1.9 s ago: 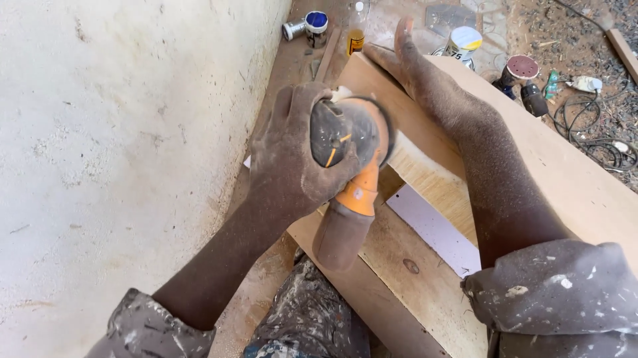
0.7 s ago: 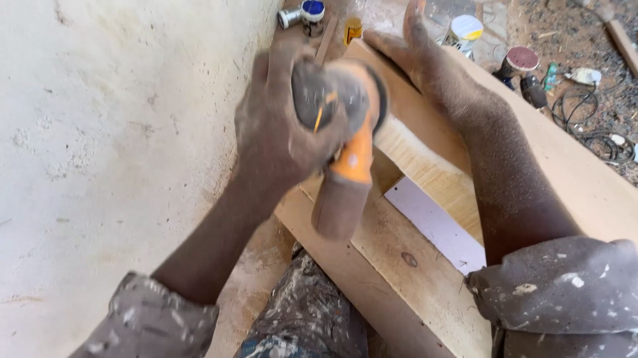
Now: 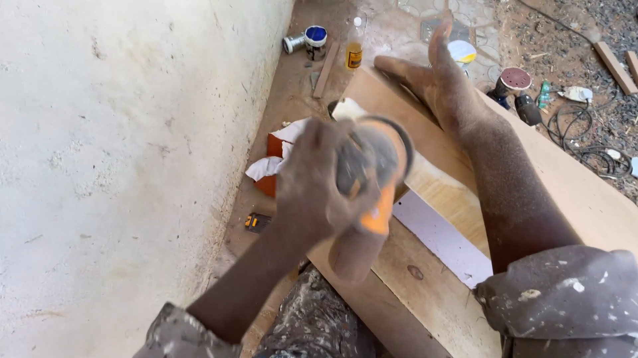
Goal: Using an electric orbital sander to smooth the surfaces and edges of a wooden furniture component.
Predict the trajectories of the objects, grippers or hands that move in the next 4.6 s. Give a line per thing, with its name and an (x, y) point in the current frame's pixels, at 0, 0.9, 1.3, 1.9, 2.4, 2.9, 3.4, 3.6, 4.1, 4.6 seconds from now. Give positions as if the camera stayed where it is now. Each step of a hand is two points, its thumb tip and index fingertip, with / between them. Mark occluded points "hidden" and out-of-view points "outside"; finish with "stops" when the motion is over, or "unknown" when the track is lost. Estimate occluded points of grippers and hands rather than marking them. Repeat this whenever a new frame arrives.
orange and black orbital sander: (369, 176) (303, 182) (370, 190) (412, 207) (420, 197) (434, 229) (426, 215) (431, 228) (435, 216) (435, 233)
left hand: (369, 179)/(351, 126) (292, 168)/(269, 121) (384, 188)/(356, 133) (411, 204)/(392, 154) (431, 201)/(406, 152) (438, 227)/(422, 170) (440, 210)/(417, 163) (436, 226)/(418, 173) (438, 222)/(427, 166) (440, 239)/(425, 175)
right hand: (448, 27)/(369, 61) (495, 198)/(492, 153) (517, 202)/(504, 166) (505, 85)/(416, 97) (517, 79)/(411, 99) (524, 82)/(412, 98) (520, 89)/(413, 94) (522, 90)/(414, 96) (529, 91)/(417, 96) (537, 88)/(418, 95)

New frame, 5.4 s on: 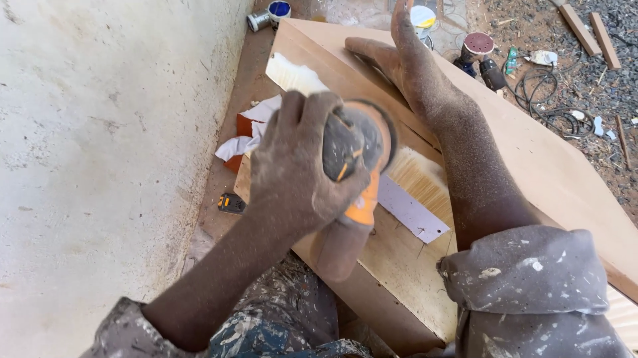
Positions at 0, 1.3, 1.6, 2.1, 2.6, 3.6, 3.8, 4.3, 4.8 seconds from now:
orange and black orbital sander: (355, 161) (337, 152) (328, 135) (339, 147) (292, 109) (196, 185) (242, 178) (306, 170) (317, 169)
left hand: (363, 171)/(341, 111) (337, 146)/(315, 97) (330, 123)/(306, 75) (339, 149)/(315, 91) (289, 90)/(259, 50) (186, 160)/(156, 126) (230, 160)/(204, 118) (315, 175)/(266, 114) (340, 163)/(280, 118)
right hand: (410, 5)/(344, 42) outside/(338, 43) outside/(342, 45) outside/(343, 46) outside/(341, 45) (364, 196)/(394, 130) (432, 255)/(483, 199) (296, 228)/(311, 213) (327, 245)/(329, 245)

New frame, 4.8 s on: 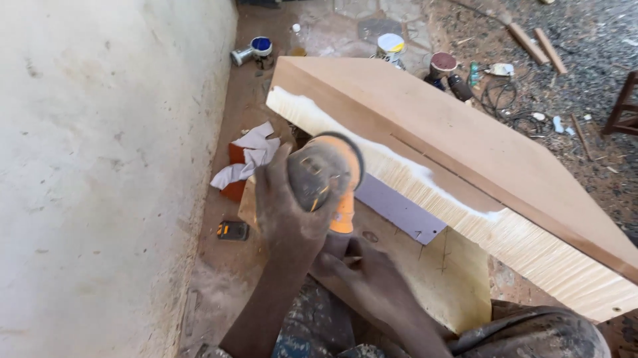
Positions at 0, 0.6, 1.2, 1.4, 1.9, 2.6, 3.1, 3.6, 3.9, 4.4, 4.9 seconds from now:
orange and black orbital sander: (325, 183) (338, 166) (361, 173) (359, 159) (374, 178) (336, 159) (321, 139) (313, 135) (357, 155) (262, 110) (308, 133)
left hand: (347, 175)/(291, 141) (352, 170)/(303, 130) (366, 189)/(328, 132) (371, 168)/(327, 119) (383, 187)/(345, 135) (352, 152)/(305, 112) (345, 137)/(291, 94) (329, 130)/(281, 91) (365, 160)/(327, 109) (271, 94)/(222, 59) (315, 131)/(277, 93)
right hand: (340, 252)/(341, 253) (378, 65)/(358, 83) (391, 105)/(368, 89) (391, 106)/(367, 91) (392, 106)/(368, 91) (389, 101)/(368, 89) stops

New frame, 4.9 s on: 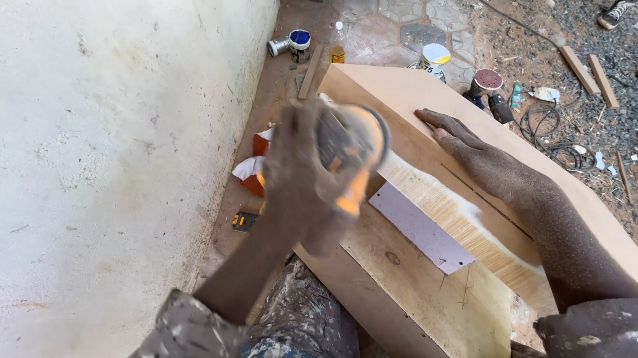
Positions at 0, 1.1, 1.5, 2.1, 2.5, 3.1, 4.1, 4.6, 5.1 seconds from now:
orange and black orbital sander: (349, 156) (324, 137) (325, 140) (323, 129) (358, 151) (347, 155) (350, 166) (380, 175) (400, 194)
left hand: (356, 155)/(324, 110) (332, 121)/(293, 80) (329, 121)/(290, 86) (339, 119)/(293, 79) (372, 144)/(329, 97) (362, 145)/(322, 105) (367, 162)/(317, 125) (386, 179)/(343, 132) (407, 198)/(368, 154)

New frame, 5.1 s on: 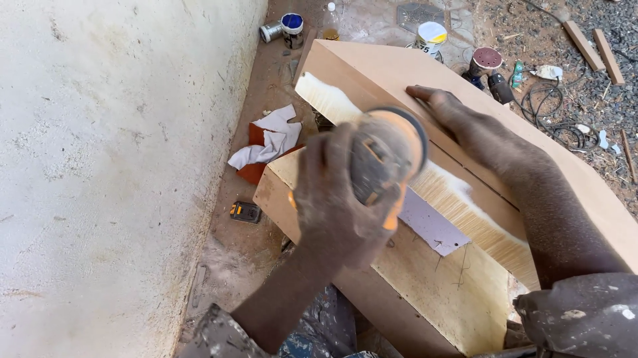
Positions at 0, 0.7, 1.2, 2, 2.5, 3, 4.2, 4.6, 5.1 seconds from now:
orange and black orbital sander: (385, 169) (337, 138) (299, 108) (304, 141) (289, 127) (286, 131) (298, 117) (394, 184) (407, 199)
left hand: (393, 174)/(349, 128) (356, 132)/(298, 90) (305, 96)/(259, 58) (315, 139)/(271, 99) (299, 118)/(252, 87) (296, 124)/(250, 94) (312, 111)/(266, 73) (398, 198)/(376, 132) (409, 211)/(385, 146)
right hand: (435, 97)/(406, 89) (430, 92)/(402, 90) (426, 97)/(401, 90) (380, 70)/(364, 58) (375, 74)/(360, 59) (371, 71)/(354, 59) (411, 48)/(369, 68) (492, 87)/(418, 108) (542, 107)/(451, 96)

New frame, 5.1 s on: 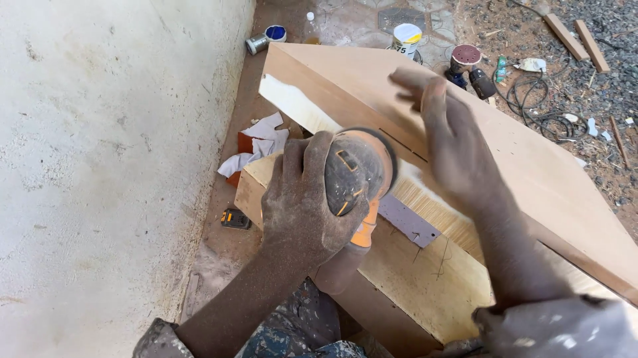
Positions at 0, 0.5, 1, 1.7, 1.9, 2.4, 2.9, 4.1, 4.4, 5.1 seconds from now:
orange and black orbital sander: (357, 186) (312, 221) (336, 223) (360, 192) (366, 197) (353, 187) (362, 196) (359, 188) (362, 192) (371, 194)
left hand: (362, 198)/(330, 136) (321, 230)/(278, 182) (339, 247)/(295, 194) (366, 202)/(327, 151) (368, 216)/(334, 152) (364, 194)/(325, 137) (367, 212)/(339, 146) (378, 188)/(332, 135) (372, 203)/(337, 141) (378, 204)/(348, 139)
right hand: (446, 83)/(389, 84) (308, 273)/(324, 264) (318, 282)/(343, 256) (427, 113)/(401, 112) (424, 112)/(400, 109) (421, 116)/(398, 111) (422, 115)/(398, 110) (426, 111)/(397, 110) (424, 108)/(397, 109) (421, 112)/(389, 109)

